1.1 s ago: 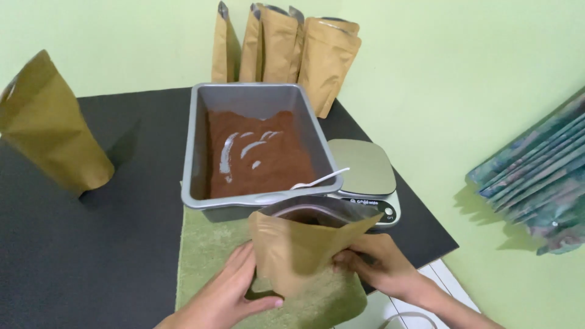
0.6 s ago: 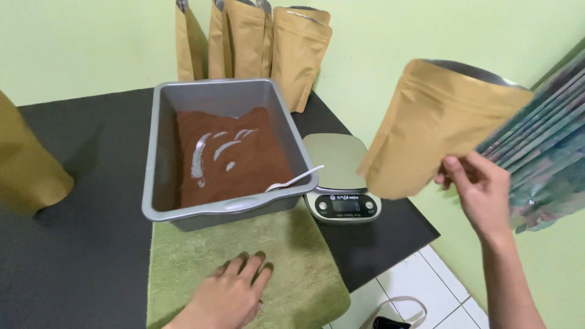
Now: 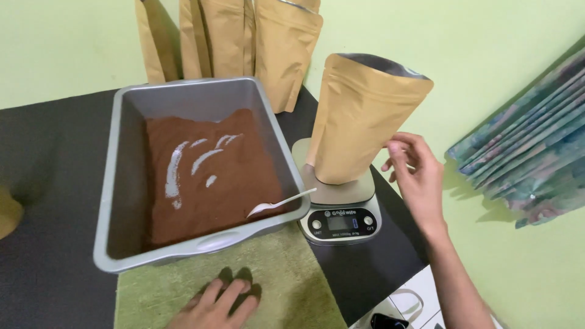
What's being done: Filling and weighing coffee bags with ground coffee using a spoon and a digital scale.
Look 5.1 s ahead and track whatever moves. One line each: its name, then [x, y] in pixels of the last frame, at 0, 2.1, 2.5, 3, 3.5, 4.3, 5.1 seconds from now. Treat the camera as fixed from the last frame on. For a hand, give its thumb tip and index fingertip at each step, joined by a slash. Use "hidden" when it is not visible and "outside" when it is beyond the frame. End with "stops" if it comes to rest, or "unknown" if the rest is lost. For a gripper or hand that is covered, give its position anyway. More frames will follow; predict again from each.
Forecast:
kraft paper coffee pouch: [361, 119] [359, 121] [359, 121] [365, 77] [212, 91] [213, 122] [204, 113]
white plastic spoon: [281, 203] [281, 203] [281, 203] [281, 203] [281, 203] [310, 82] hidden
left hand: outside/[255, 304] [265, 262]/[267, 268] [217, 242]/[225, 218] [234, 175]/[184, 91] [232, 164]/[124, 55] [206, 168]/[172, 96] [197, 169]/[152, 94]
right hand: [392, 145]/[390, 141] [363, 249]/[352, 236] [380, 151]/[384, 137] [386, 111]/[380, 98] [197, 164]/[204, 160] [331, 102]/[337, 94] [211, 115]/[211, 111]

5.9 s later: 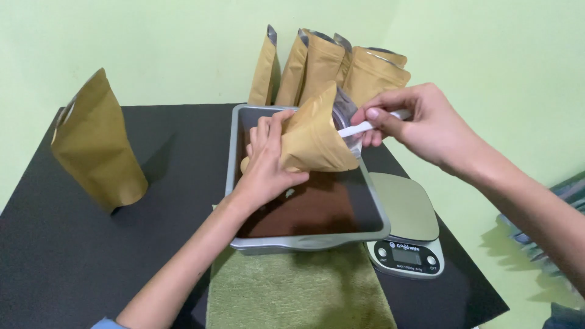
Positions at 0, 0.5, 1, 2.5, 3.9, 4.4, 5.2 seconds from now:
kraft paper coffee pouch: [311, 137] [302, 138] [283, 118] [346, 279] [453, 159] stops
white plastic spoon: [358, 128] [371, 112] [385, 145] [371, 224] stops
left hand: [302, 179]/[296, 116] [303, 175]/[285, 117] [304, 155]/[260, 106] outside/[324, 252] [298, 207]/[291, 187] [286, 225]/[279, 197] [299, 214]/[296, 188]
right hand: [369, 117]/[356, 126] [408, 103]/[395, 106] [433, 153]/[407, 149] [397, 306]/[388, 304] unknown

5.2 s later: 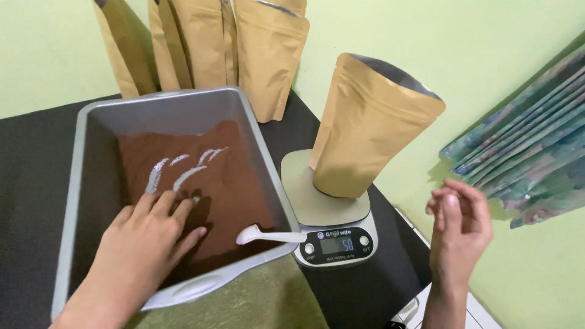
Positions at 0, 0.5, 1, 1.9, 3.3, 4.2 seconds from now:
kraft paper coffee pouch: [367, 126] [379, 124] [285, 196] [253, 290] outside outside
left hand: [201, 232]/[191, 200] [163, 213]/[155, 176] outside outside outside outside
right hand: [447, 196]/[446, 185] [411, 152]/[421, 155] [339, 262]/[354, 265] [293, 318]/[284, 326] outside outside

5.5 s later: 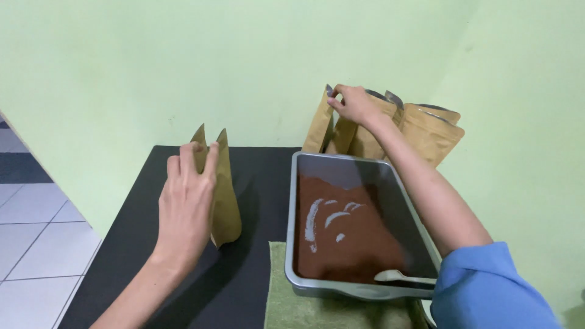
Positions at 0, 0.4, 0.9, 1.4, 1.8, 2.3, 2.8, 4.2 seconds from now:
kraft paper coffee pouch: [223, 190] [209, 182] stops
white plastic spoon: [407, 278] [407, 278] [407, 278] [390, 271] [387, 206] [371, 220] [354, 235] [377, 234]
kraft paper coffee pouch: [320, 123] [322, 114] [380, 135] [325, 127] [322, 125] [319, 124] [326, 127] [332, 133]
left hand: [192, 186]/[209, 154] [307, 164]/[303, 123] [421, 165]/[338, 82] [356, 134]/[294, 97] [354, 138]/[284, 105] [351, 137]/[281, 106] [354, 142]/[291, 107] [359, 151]/[299, 111]
right hand: [328, 101]/[331, 99] [339, 89]/[340, 87] [422, 135]/[430, 130] [402, 274]/[403, 276] [405, 212]/[402, 213] [346, 197]/[337, 194] [384, 220]/[358, 223] [396, 236]/[385, 234]

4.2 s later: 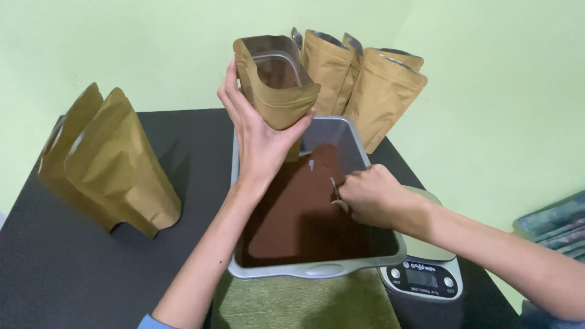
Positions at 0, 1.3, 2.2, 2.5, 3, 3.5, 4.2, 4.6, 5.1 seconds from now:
white plastic spoon: [340, 202] hidden [306, 224] [334, 179] [324, 159] [333, 171] [301, 244] [289, 220] [304, 230]
kraft paper coffee pouch: [278, 91] [252, 85] [261, 89] [265, 89] [270, 89] [268, 89] [268, 92] [260, 89] [260, 90]
left hand: [314, 112]/[232, 62] [302, 100]/[198, 66] [307, 106]/[211, 65] [308, 107]/[214, 65] [309, 110]/[222, 64] [309, 108]/[220, 65] [309, 108]/[218, 67] [305, 104]/[208, 68] [307, 105]/[210, 70]
right hand: [360, 201]/[350, 199] [294, 168]/[297, 171] [326, 224]/[320, 221] [357, 175]/[348, 176] [336, 152]/[330, 151] [348, 169]/[350, 178] [308, 238]/[312, 241] [308, 211]/[304, 223] [313, 220]/[308, 213]

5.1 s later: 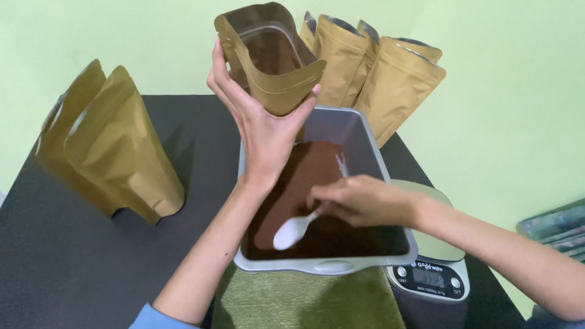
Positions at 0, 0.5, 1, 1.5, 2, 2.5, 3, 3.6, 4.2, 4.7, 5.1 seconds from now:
white plastic spoon: [309, 219] [304, 213] [300, 207] [297, 203] [313, 215] [351, 205] [320, 143] [311, 226] [307, 149] [324, 157] [346, 149]
kraft paper coffee pouch: [271, 69] [268, 69] [266, 70] [266, 68] [266, 70] [269, 71] [271, 73] [264, 71] [260, 73] [263, 75] [257, 74]
left hand: [319, 89]/[219, 44] [319, 89]/[212, 46] [315, 84]/[209, 44] [313, 86]/[210, 41] [312, 86]/[210, 43] [312, 88]/[211, 44] [316, 91]/[216, 45] [310, 87]/[208, 45] [312, 88]/[201, 47] [312, 94]/[210, 49] [310, 93]/[205, 54]
right hand: [319, 210]/[313, 203] [297, 155]/[296, 153] [337, 164]/[338, 157] [319, 210]/[302, 193] [336, 223]/[323, 215] [360, 192]/[352, 202] [335, 139]/[324, 137] [326, 218]/[317, 221] [320, 151]/[310, 142] [352, 159]/[342, 162] [380, 149]/[366, 162]

